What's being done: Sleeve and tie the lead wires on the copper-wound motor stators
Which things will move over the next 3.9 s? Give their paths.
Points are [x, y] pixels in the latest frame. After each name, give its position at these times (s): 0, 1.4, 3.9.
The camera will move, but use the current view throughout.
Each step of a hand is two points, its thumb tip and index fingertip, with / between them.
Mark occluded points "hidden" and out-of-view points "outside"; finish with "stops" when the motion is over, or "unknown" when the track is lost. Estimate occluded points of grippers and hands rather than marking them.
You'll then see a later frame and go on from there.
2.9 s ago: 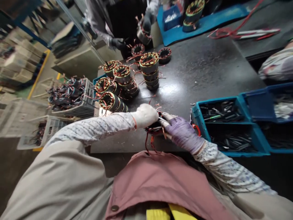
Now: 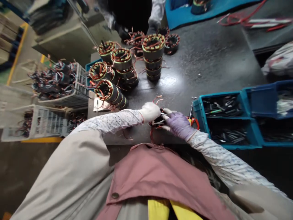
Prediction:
left hand: [159, 115]/[155, 116] [173, 128]/[169, 132] [164, 128]/[157, 126]

